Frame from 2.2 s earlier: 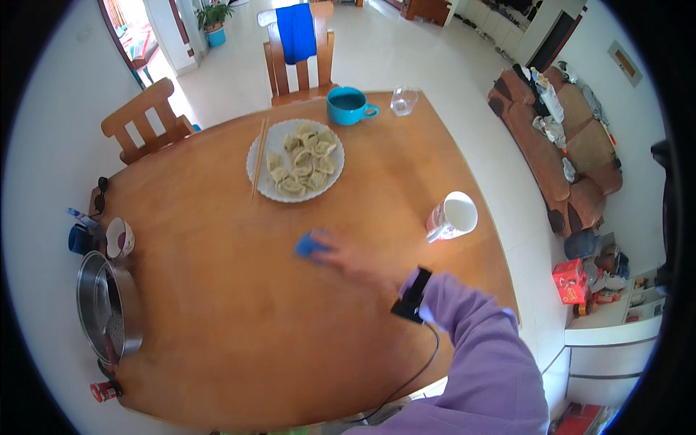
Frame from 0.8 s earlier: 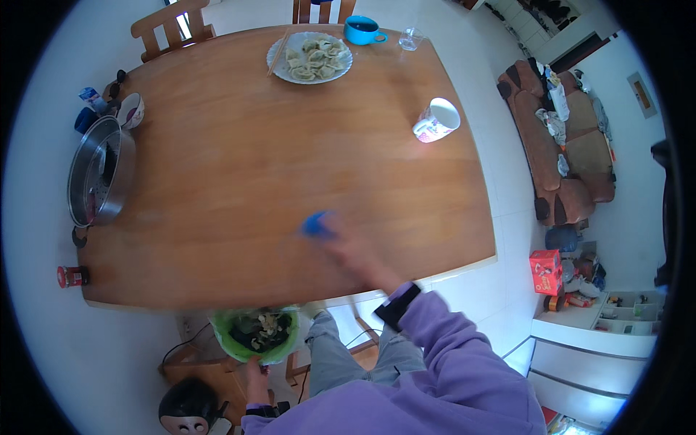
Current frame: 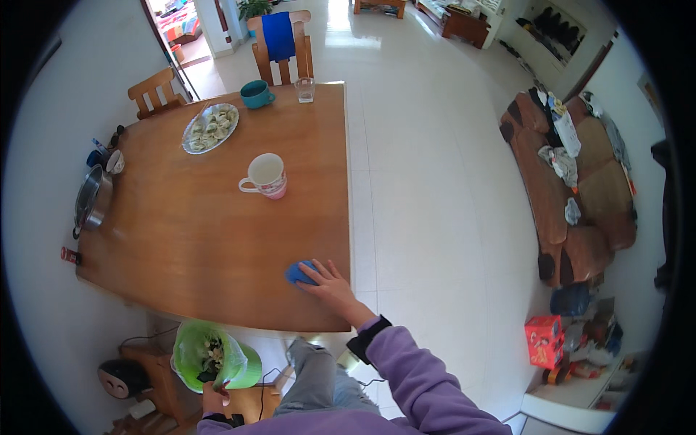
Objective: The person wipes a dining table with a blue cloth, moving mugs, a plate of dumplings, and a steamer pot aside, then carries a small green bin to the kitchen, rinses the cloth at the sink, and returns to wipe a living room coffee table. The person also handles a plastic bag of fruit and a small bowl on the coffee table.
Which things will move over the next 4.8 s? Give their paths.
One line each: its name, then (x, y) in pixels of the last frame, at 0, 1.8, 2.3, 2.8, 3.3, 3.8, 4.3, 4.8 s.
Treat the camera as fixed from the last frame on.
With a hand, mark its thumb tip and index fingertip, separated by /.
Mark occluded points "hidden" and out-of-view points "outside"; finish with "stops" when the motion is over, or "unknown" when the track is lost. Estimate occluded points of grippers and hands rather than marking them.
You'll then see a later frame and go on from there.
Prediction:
blue cloth: (301, 273) (288, 54) (243, 97) (243, 98) (243, 98) (243, 98) (243, 98) (215, 128)
small green bin: (213, 357) (432, 229) (437, 158) (433, 143) (436, 156) (415, 168) (409, 170) (411, 174)
plate of dumplings with chopsticks: (210, 128) (210, 128) (210, 128) (210, 131) (208, 141) (196, 160) (195, 150) (195, 150)
left hand: (208, 382)/(215, 381) (452, 227)/(451, 229) (434, 148)/(434, 152) (424, 141)/(424, 146) (421, 136)/(422, 143) (425, 139)/(426, 146) (416, 142)/(417, 148) (419, 148)/(419, 154)
right hand: (316, 289)/(299, 281) (297, 51)/(287, 51) (233, 98)/(223, 101) (215, 123)/(215, 128) (213, 129)/(213, 133) (201, 145)/(199, 151) (264, 117)/(253, 117) (221, 136)/(210, 133)

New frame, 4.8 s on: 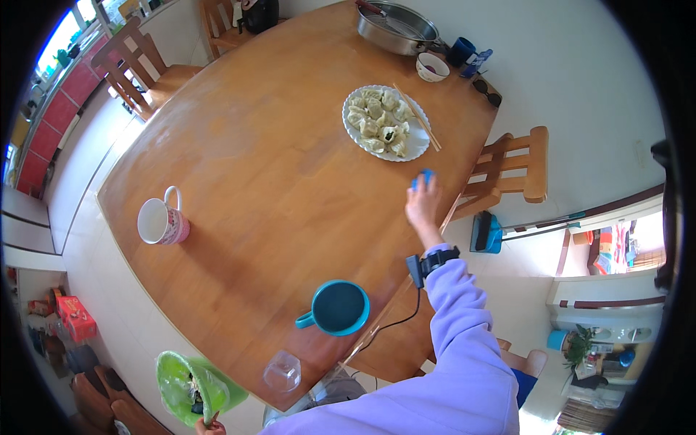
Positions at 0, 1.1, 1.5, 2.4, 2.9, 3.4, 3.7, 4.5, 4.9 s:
blue cloth: (422, 179) (340, 229) (366, 181) (320, 234) (370, 236) (309, 244) (318, 247) stops
small green bin: (197, 388) (202, 390) (204, 392) (202, 396) (209, 397) (204, 392) (200, 389) stops
teal mug: (339, 308) (339, 308) (339, 308) (339, 308) (339, 308) (339, 308) (339, 308) (368, 318) (373, 260)
left hand: (216, 427)/(211, 420) (214, 419)/(218, 416) (217, 420)/(222, 418) (218, 424)/(221, 421) (219, 424)/(223, 420) (209, 419)/(215, 416) (205, 416)/(209, 413) (195, 413)/(200, 409) (199, 414)/(204, 409)
right hand: (410, 189)/(421, 174) (363, 243)/(343, 237) (370, 192)/(359, 179) (347, 239)/(321, 244) (387, 248)/(367, 239) (328, 260)/(315, 240) (329, 332)/(323, 316) (364, 339)/(355, 352) (393, 288)/(390, 310)

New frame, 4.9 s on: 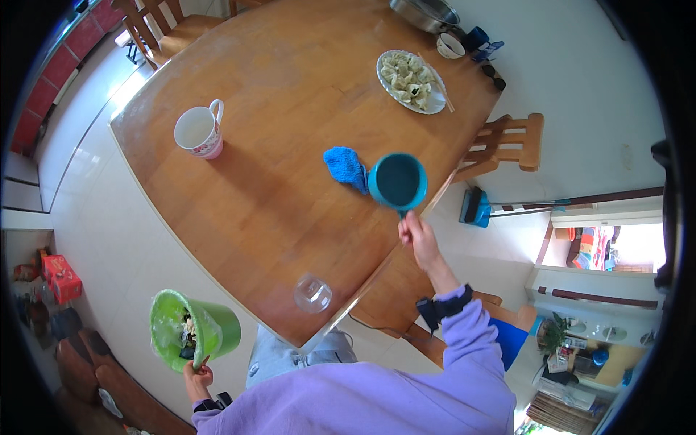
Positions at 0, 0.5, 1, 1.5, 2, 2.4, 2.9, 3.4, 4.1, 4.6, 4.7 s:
blue cloth: (347, 167) (347, 167) (340, 165) (395, 166) (405, 181) (368, 139) (375, 144) (398, 167) (283, 305) (293, 317) (293, 317)
small green bin: (191, 331) (205, 340) (211, 341) (203, 334) (198, 332) (201, 336) (200, 332) (199, 330) (189, 320) (178, 316) (180, 315)
teal mug: (397, 182) (352, 94) stops
clear glass: (312, 294) (312, 294) (312, 294) (312, 294) (312, 294) (312, 294) (312, 294) (312, 294) (312, 294) (348, 293) (354, 276)
left hand: (193, 359)/(198, 354) (212, 370)/(216, 366) (217, 370)/(222, 367) (209, 364)/(214, 360) (204, 361)/(208, 357) (207, 365)/(211, 361) (209, 362)/(213, 359) (206, 358)/(212, 355) (186, 350)/(192, 348) (179, 344)/(185, 344) (180, 347)/(186, 346)
right hand: (411, 211)/(407, 232) (368, 112)/(367, 129) (337, 189)/(334, 160) (401, 179)/(392, 163) (411, 199)/(402, 185) (365, 158)/(360, 138) (374, 165)/(368, 144) (405, 181)/(390, 170) (295, 320)/(281, 309) (338, 301)/(361, 267) (348, 278)/(373, 249)

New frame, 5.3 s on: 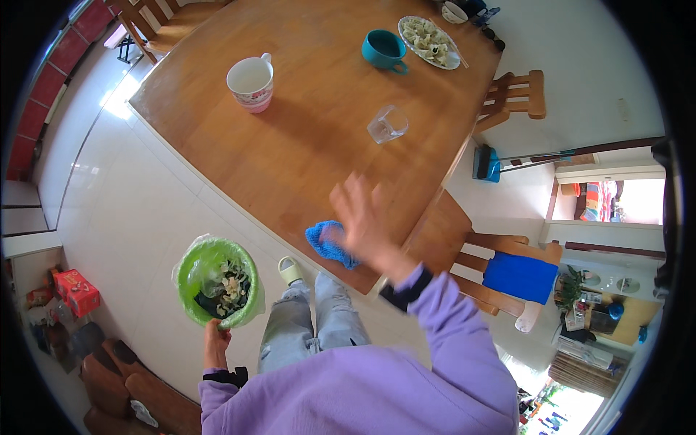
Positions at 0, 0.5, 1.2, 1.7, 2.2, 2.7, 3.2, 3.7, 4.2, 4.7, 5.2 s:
blue cloth: (329, 243) (396, 197) (161, 129) (192, 203) (152, 176) (156, 158) (171, 183) (246, 262) (329, 312) (369, 307) (379, 321)
small green bin: (219, 283) (230, 272) (175, 246) (172, 253) (188, 262) (188, 266) (193, 271) (207, 275) (252, 299) (287, 330) (307, 347)
left hand: (218, 318)/(222, 322) (221, 301)/(222, 304) (210, 280)/(213, 280) (218, 285)/(221, 286) (234, 289)/(237, 291) (234, 293)/(238, 295) (237, 293)/(241, 294) (240, 297)/(242, 297) (252, 308)/(253, 307) (266, 326)/(266, 326) (267, 332)/(266, 331)
right hand: (327, 229)/(338, 190) (392, 210)/(395, 191) (177, 146)/(170, 133) (238, 212)/(217, 211) (182, 183)/(179, 174) (172, 153)/(166, 139) (195, 189)/(197, 172) (271, 270)/(275, 260) (340, 316)/(340, 305) (363, 294)/(371, 279) (396, 304)/(403, 287)

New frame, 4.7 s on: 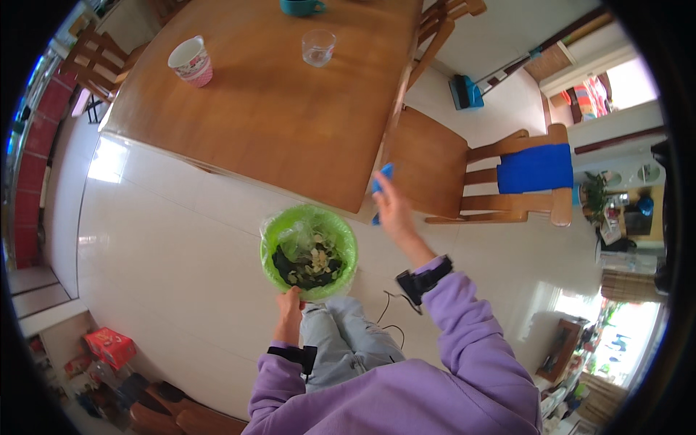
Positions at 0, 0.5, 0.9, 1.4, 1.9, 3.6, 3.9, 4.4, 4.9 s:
blue cloth: (382, 185) (398, 211) (377, 186) (377, 277) (425, 330) (166, 184) (37, 166) hidden hidden
small green bin: (309, 252) (336, 267) (333, 263) (350, 262) (373, 265) (186, 279) hidden hidden hidden
left hand: (298, 288)/(298, 289) (300, 293)/(300, 295) (297, 294)/(297, 295) (303, 290)/(301, 291) (326, 283)/(323, 286) (103, 326)/(105, 324) (53, 304)/(61, 306) unknown
right hand: (378, 194)/(379, 172) (417, 198)/(418, 184) (373, 174)/(382, 160) (397, 274)/(384, 254) (440, 329)/(434, 316) (170, 157)/(163, 158) (36, 152)/(33, 157) unknown

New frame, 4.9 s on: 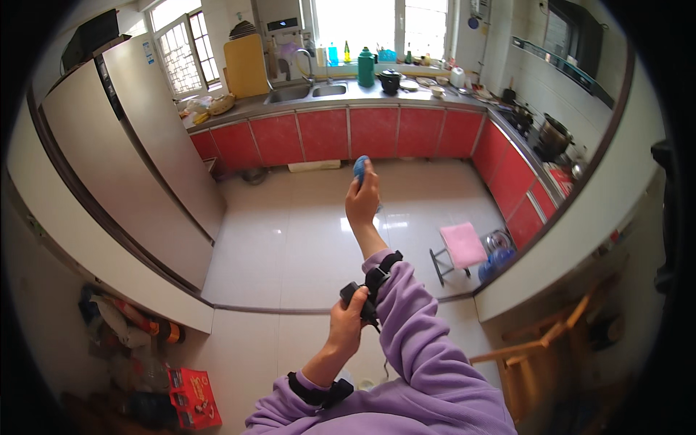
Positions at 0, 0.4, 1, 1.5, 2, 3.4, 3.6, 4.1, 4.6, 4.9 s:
blue cloth: (360, 169) (328, 139) (324, 89) (328, 96) (323, 97) (303, 97) (298, 103) (291, 104) (284, 95) (278, 94)
white-framed window with handle: (174, 60) (174, 60) (174, 60) (174, 60) (174, 60) (187, 62) (189, 61) stops
left hand: (361, 290)/(366, 293) (333, 162)/(339, 170) (317, 106)/(321, 111) (294, 97)/(296, 100) (250, 100)/(251, 103) (190, 57)/(189, 52) (194, 55)/(192, 50) (207, 50)/(204, 50) stops
right hand: (357, 178)/(368, 159) (315, 146)/(310, 137) (332, 86)/(328, 82) (331, 89)/(327, 91) (325, 91)/(321, 95) (309, 90)/(307, 92) (303, 96)/(302, 98) (296, 96)/(296, 100) (288, 89)/(287, 93) (283, 88)/(282, 90)

